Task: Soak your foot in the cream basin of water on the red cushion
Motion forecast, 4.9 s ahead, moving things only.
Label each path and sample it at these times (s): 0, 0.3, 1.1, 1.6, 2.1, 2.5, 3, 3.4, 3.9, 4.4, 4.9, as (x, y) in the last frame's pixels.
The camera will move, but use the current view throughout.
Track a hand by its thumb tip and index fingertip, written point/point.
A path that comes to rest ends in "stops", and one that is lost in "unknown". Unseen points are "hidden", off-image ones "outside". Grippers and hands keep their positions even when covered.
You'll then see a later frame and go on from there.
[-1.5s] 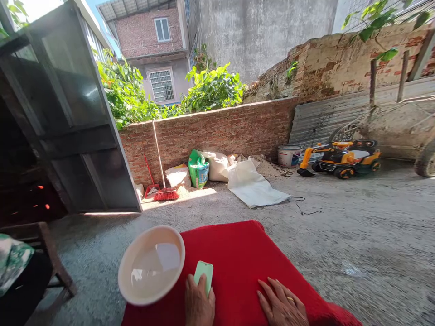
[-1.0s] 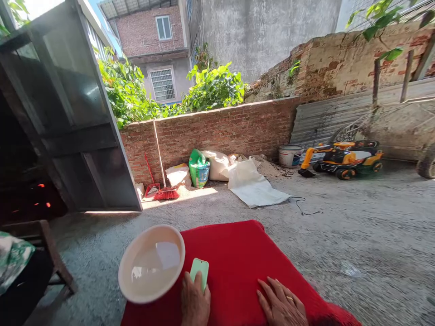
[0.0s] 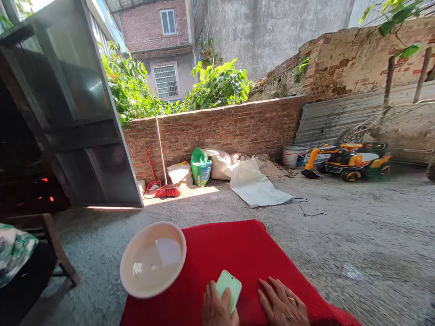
light green scrub brush: (204, 274) (202, 274) (228, 291) (239, 299) (227, 288) (202, 274) (217, 281) (232, 294) (224, 289) (217, 284) (216, 284)

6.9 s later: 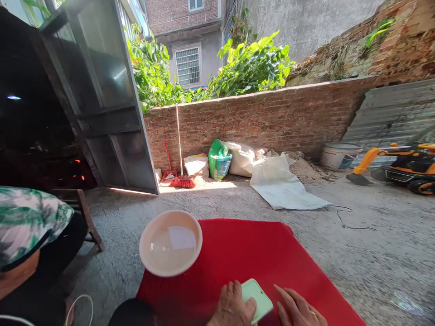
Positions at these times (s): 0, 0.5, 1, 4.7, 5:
light green scrub brush: (254, 302) (245, 293) (239, 286) (252, 299) (248, 298)
left hand: (251, 325)/(251, 299) (245, 314)/(242, 290) (239, 307)/(237, 285) (253, 324)/(248, 300) (248, 320)/(245, 300)

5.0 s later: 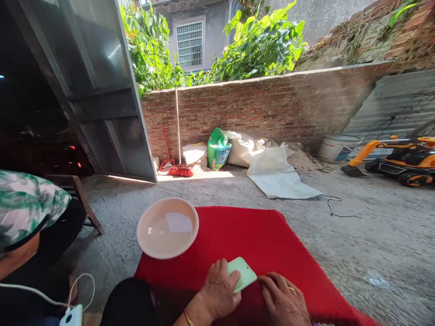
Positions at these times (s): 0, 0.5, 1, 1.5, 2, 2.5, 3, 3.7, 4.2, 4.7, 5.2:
light green scrub brush: (239, 275) (246, 290) (255, 279) (249, 279) (221, 276) (273, 270) (305, 276) (220, 263) (285, 266) (266, 260) (274, 264)
left hand: (238, 293)/(236, 277) (244, 305)/(247, 284) (218, 270)/(215, 253) (203, 264)/(203, 250) (199, 259)/(202, 250) (195, 257)/(198, 248) (189, 253)/(192, 246) stops
right hand: (264, 284)/(257, 278) (255, 297)/(239, 271) (267, 293)/(256, 268) (255, 293)/(247, 269) (222, 286)/(217, 266) (271, 277)/(269, 264) (299, 278)/(300, 269) (221, 276)/(219, 264) (284, 275)/(284, 264) (266, 273)/(265, 262) (273, 274)/(272, 264)

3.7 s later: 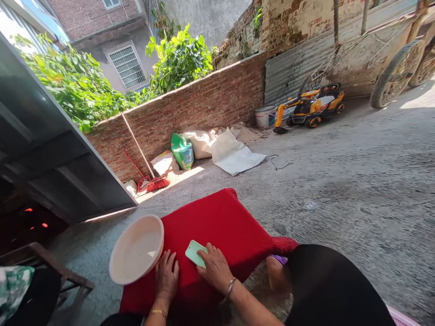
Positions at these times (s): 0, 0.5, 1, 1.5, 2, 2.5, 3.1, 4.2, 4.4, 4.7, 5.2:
light green scrub brush: (198, 254) (243, 230) (228, 232) (235, 232) (232, 234) (227, 237) (219, 237) (209, 239) (217, 235) (198, 248) (216, 232)
right hand: (201, 265)/(198, 256) (243, 237)/(243, 228) (230, 243)/(229, 234) (236, 241)/(235, 233) (233, 244)/(232, 236) (229, 245)/(227, 237) (220, 246)/(219, 239) (212, 249)/(211, 242) (218, 243)/(217, 235) (201, 259)/(200, 252) (218, 240)/(217, 233)

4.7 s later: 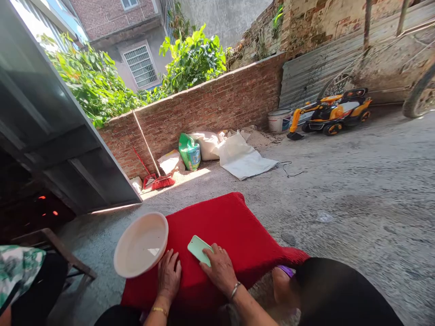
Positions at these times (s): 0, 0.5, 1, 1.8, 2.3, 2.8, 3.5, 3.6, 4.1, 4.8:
light green scrub brush: (201, 250) (221, 236) (229, 234) (224, 235) (200, 254) (221, 237) (216, 241) (219, 240) (218, 241) (211, 248)
right hand: (203, 261)/(202, 254) (222, 245)/(222, 237) (227, 240)/(228, 235) (224, 243)/(225, 236) (202, 265)/(200, 257) (221, 245)/(222, 239) (217, 251)/(216, 244) (219, 249)/(219, 243) (219, 250)/(219, 245) (213, 258)/(213, 253)

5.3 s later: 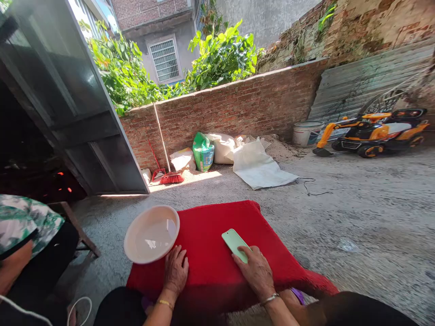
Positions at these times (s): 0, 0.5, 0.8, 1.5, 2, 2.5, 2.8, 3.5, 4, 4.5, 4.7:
light green scrub brush: (236, 245) (221, 253) (222, 252) (225, 252) (230, 249) (230, 252) stops
right hand: (236, 252)/(236, 249) (221, 264)/(220, 258) (222, 262)/(222, 257) (224, 260)/(225, 256) (230, 257)/(231, 253) (229, 259)/(230, 256) (228, 259)/(229, 256) (228, 258)/(231, 255) stops

